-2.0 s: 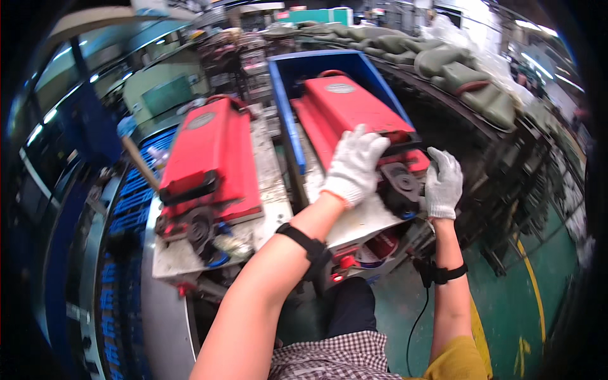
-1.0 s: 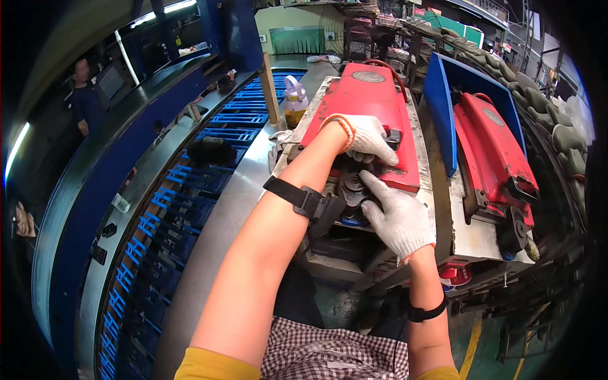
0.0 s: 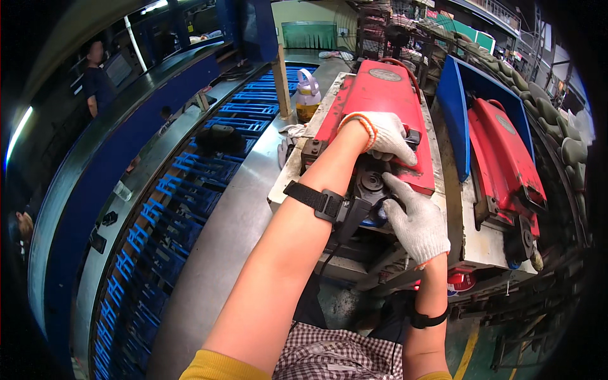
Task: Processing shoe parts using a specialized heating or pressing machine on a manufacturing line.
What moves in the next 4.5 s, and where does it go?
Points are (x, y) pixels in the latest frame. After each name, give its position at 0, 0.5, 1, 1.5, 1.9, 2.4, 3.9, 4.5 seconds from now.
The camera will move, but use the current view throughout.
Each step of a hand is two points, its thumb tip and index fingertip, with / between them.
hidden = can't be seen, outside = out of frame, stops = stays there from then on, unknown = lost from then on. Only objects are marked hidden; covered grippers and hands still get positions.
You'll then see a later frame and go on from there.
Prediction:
red press lid with black handle: (382, 104) (382, 104) (381, 104) (382, 103) (383, 103) (383, 104) (407, 83) (398, 41)
black shoe on green last: hidden hidden hidden hidden hidden hidden (374, 126) (391, 115)
left hand: (413, 165)/(393, 158) (413, 165)/(393, 157) (413, 166)/(394, 157) (412, 165)/(393, 157) (413, 166)/(394, 159) (413, 165)/(394, 157) (412, 59)/(409, 32) (297, 95)/(297, 82)
right hand: (389, 204)/(390, 175) (390, 203)/(391, 176) (391, 203)/(392, 177) (391, 203)/(392, 176) (392, 203)/(393, 176) (391, 202)/(393, 176) (379, 155)/(381, 136) (414, 99)/(408, 100)

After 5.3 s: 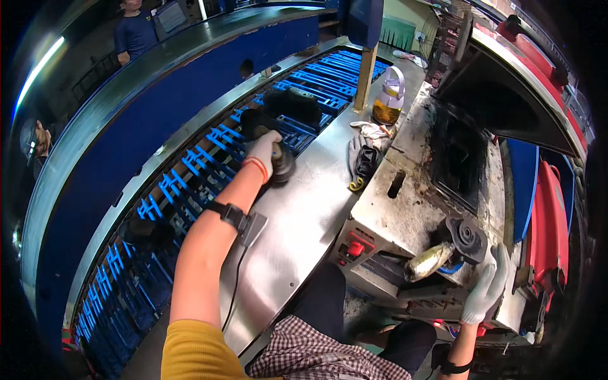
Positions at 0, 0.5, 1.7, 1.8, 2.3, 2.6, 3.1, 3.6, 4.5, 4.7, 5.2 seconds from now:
red press lid with black handle: (518, 85) (518, 85) (518, 85) (518, 85) (518, 85) (517, 89) (480, 159) (475, 150) (470, 150) stops
red press lid with black handle: (549, 223) (549, 223) (549, 223) (549, 223) (549, 223) (549, 223) (549, 223) (549, 223) (549, 223) (542, 227) (570, 221)
cam latch with tape-wrapped handle: (456, 245) (456, 245) (456, 245) (456, 245) (456, 245) (456, 245) (442, 234) (472, 253) (514, 255) stops
black shoe on green last: (268, 144) (252, 136) (328, 121) (351, 118) hidden hidden hidden hidden hidden hidden hidden
black shoe on green last: (143, 233) (143, 233) (367, 190) (473, 199) (477, 146) (501, 163) hidden hidden hidden hidden hidden
left hand: (275, 133)/(272, 136) (250, 137)/(235, 137) (307, 184)/(346, 163) (405, 152)/(428, 151) (540, 96)/(525, 31) (554, 68)/(541, 45) (527, 185)/(503, 184) (491, 208)/(470, 202) (534, 289)/(549, 264) (530, 293)/(544, 268) unknown
right hand: (492, 265)/(501, 247) (481, 266)/(491, 247) (439, 232)/(430, 180) (477, 184)/(455, 153) (449, 149)/(461, 138) (483, 172)/(492, 151) (416, 282)/(391, 258) (453, 263)/(433, 253) (543, 325)/(535, 328) (525, 337)/(532, 333) (526, 321)/(522, 305)

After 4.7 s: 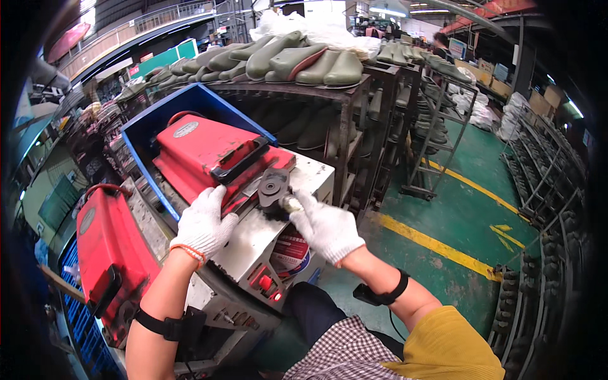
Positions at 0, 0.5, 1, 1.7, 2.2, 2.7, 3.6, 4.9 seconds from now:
red press lid with black handle: (211, 157) (227, 105) (227, 66) (206, 80) stops
black shoe on green last: hidden hidden (223, 160) (213, 300) outside outside outside outside
left hand: (234, 217)/(219, 187) (203, 154)/(202, 121) (160, 76)/(160, 47) (130, 311)/(140, 275) outside/(157, 376) outside outside outside
right hand: (294, 215)/(302, 193) (246, 244)/(239, 235) (223, 163)/(232, 143) (289, 271)/(259, 277) (255, 358)/outside (247, 365)/outside (257, 368)/outside (267, 377)/outside

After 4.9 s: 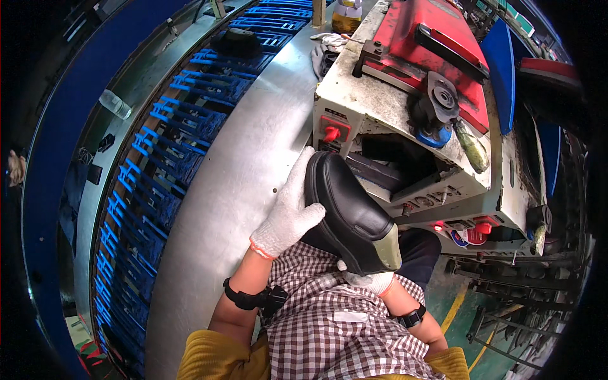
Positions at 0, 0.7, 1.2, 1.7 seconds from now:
black shoe on green last: (351, 214) (339, 221) (330, 206) (265, 125)
left hand: (322, 208)/(309, 151) (318, 213)/(315, 164) (292, 185)/(288, 147) (248, 128)/(258, 123)
right hand: (363, 243)/(343, 241) (374, 237)/(347, 232) (378, 222)/(349, 219) (313, 162)/(301, 144)

